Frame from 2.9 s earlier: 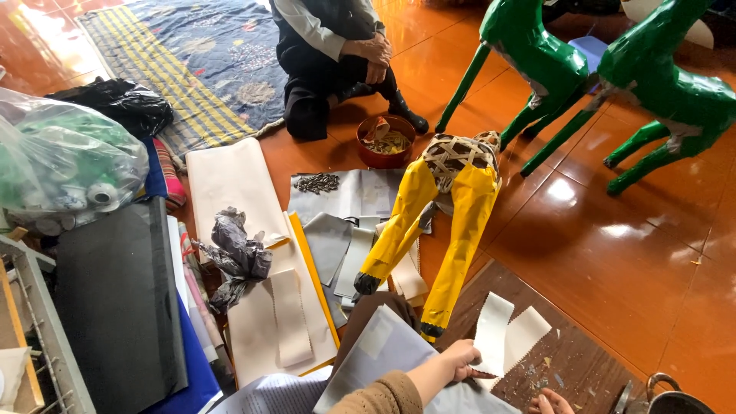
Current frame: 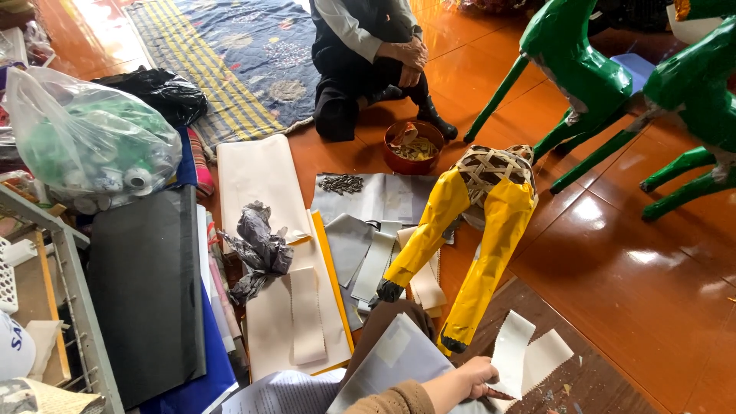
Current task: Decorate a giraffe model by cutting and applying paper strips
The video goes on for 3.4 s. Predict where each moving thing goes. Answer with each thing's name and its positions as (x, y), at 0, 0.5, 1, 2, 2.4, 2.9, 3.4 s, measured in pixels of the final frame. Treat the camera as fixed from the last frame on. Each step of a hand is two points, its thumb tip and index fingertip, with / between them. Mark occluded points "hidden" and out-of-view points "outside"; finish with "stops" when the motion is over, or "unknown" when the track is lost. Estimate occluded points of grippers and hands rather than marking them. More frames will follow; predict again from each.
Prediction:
yellow paper strip with white back: (511, 352) (511, 352) (511, 349) (513, 358) (531, 357) (474, 206) (478, 208)
left hand: (501, 385)/(507, 367) (500, 384)/(504, 366) (498, 380)/(504, 366) (500, 376)/(502, 367) (512, 337)/(516, 337) (417, 185)/(415, 187) (428, 194)/(427, 199)

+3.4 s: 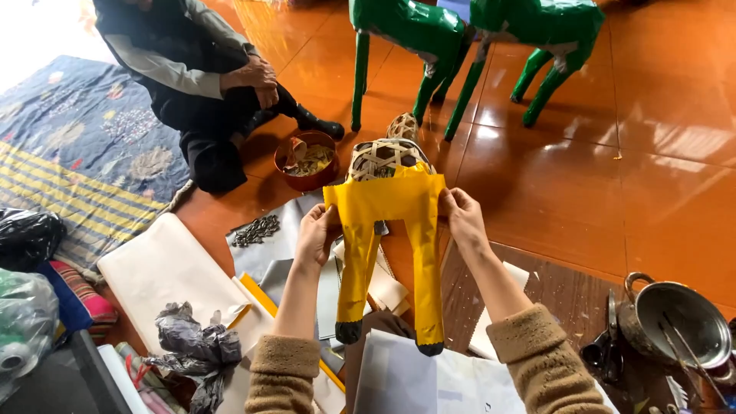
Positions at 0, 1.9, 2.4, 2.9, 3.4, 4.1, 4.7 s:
stack of white-backed paper strips: (495, 313) (501, 299) (506, 304) stops
left hand: (335, 204)/(337, 209) (248, 296)/(269, 285) (501, 411)/outside (488, 331)/(491, 328) stops
right hand: (436, 187)/(432, 204) (487, 335)/(486, 342) (500, 338)/(503, 348) (500, 343)/(502, 348) (502, 344)/(503, 348) (498, 338)/(502, 344) (499, 346)/(501, 350)

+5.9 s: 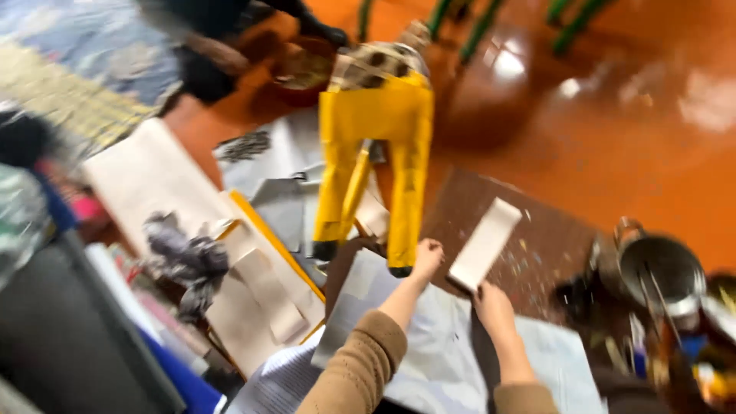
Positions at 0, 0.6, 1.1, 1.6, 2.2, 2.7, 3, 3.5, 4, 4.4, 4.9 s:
yellow paper strip with white back: (485, 244) (485, 244) (485, 244) (485, 244) (485, 244) (498, 253) (494, 241) (476, 234) (472, 239) (471, 235) (476, 233)
thin wooden glue stick: (647, 301) (647, 301) (647, 301) (639, 278) (627, 272) (654, 279) (652, 275) (603, 274) (496, 215) (503, 265) hidden
stack of white-backed paper strips: (485, 244) (500, 238) (500, 254) (506, 247) stops
left hand: (446, 249)/(447, 245) (455, 254)/(450, 255) (467, 270)/(467, 260) (463, 256)/(464, 254) (460, 262)/(457, 260) (469, 272)/(461, 256) (463, 259)/(462, 256) (456, 248)/(454, 250) (461, 268)/(455, 260) (459, 264)/(455, 261) (461, 259)/(455, 261)
right hand: (474, 292)/(477, 291) (466, 276)/(470, 271) (543, 278)/(549, 280) (610, 306)/(620, 295) (601, 295)/(595, 284) (607, 293)/(612, 291) (605, 293)/(609, 290) (577, 287)/(574, 279) (501, 249)/(493, 233) (513, 307)/(504, 288) (505, 340)/(499, 327)

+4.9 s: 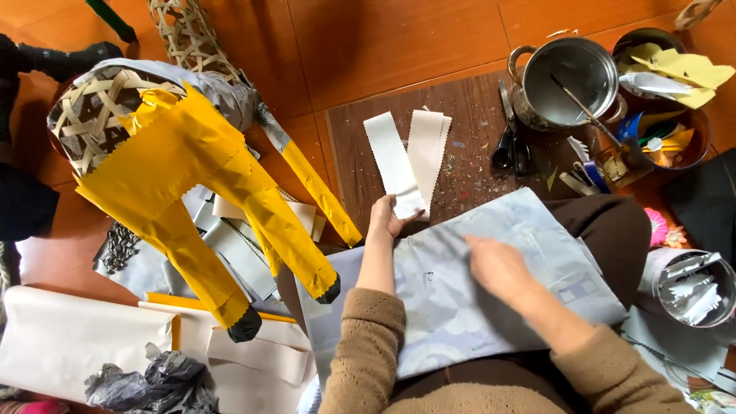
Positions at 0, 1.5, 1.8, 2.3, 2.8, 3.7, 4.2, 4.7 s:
yellow paper strip with white back: (393, 164) (401, 175) (401, 174) (403, 170) (403, 196) (258, 290) (91, 162) (113, 162)
thin wooden glue stick: hidden (402, 146) (412, 137) (511, 113) (557, 125) stops
left hand: (398, 197)/(396, 199) (401, 204)/(396, 206) (403, 202)/(395, 205) (404, 193)/(404, 193) (395, 199)/(401, 190) (162, 351)/(168, 353) (21, 231)/outside (47, 213)/(34, 192)
right hand: (475, 256)/(464, 245) (433, 170)/(420, 159) (440, 168)/(429, 151) (514, 126)/(517, 112) (484, 186)/(478, 154) (357, 232)/(350, 226) (181, 94)/(190, 113) (193, 101)/(201, 110)

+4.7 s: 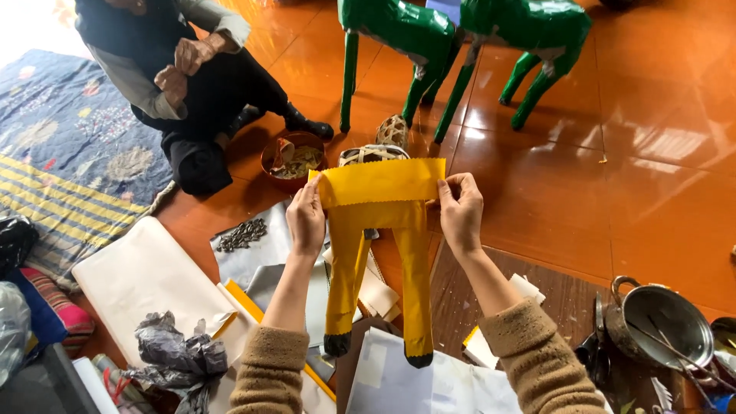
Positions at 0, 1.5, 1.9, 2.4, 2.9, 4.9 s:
stack of white-backed paper strips: (488, 339) (488, 339) (488, 339) (488, 339) (488, 339) (514, 316)
left hand: (315, 186)/(321, 173) (327, 213)/(346, 213) (329, 212)/(345, 211) (330, 211)/(343, 209) (331, 213)/(341, 209) (503, 336)/(513, 323)
right hand: (442, 179)/(441, 185) (425, 200)/(419, 182) (425, 203)/(417, 182) (420, 201)/(413, 182) (420, 199)/(413, 179) (493, 349)/(494, 351)

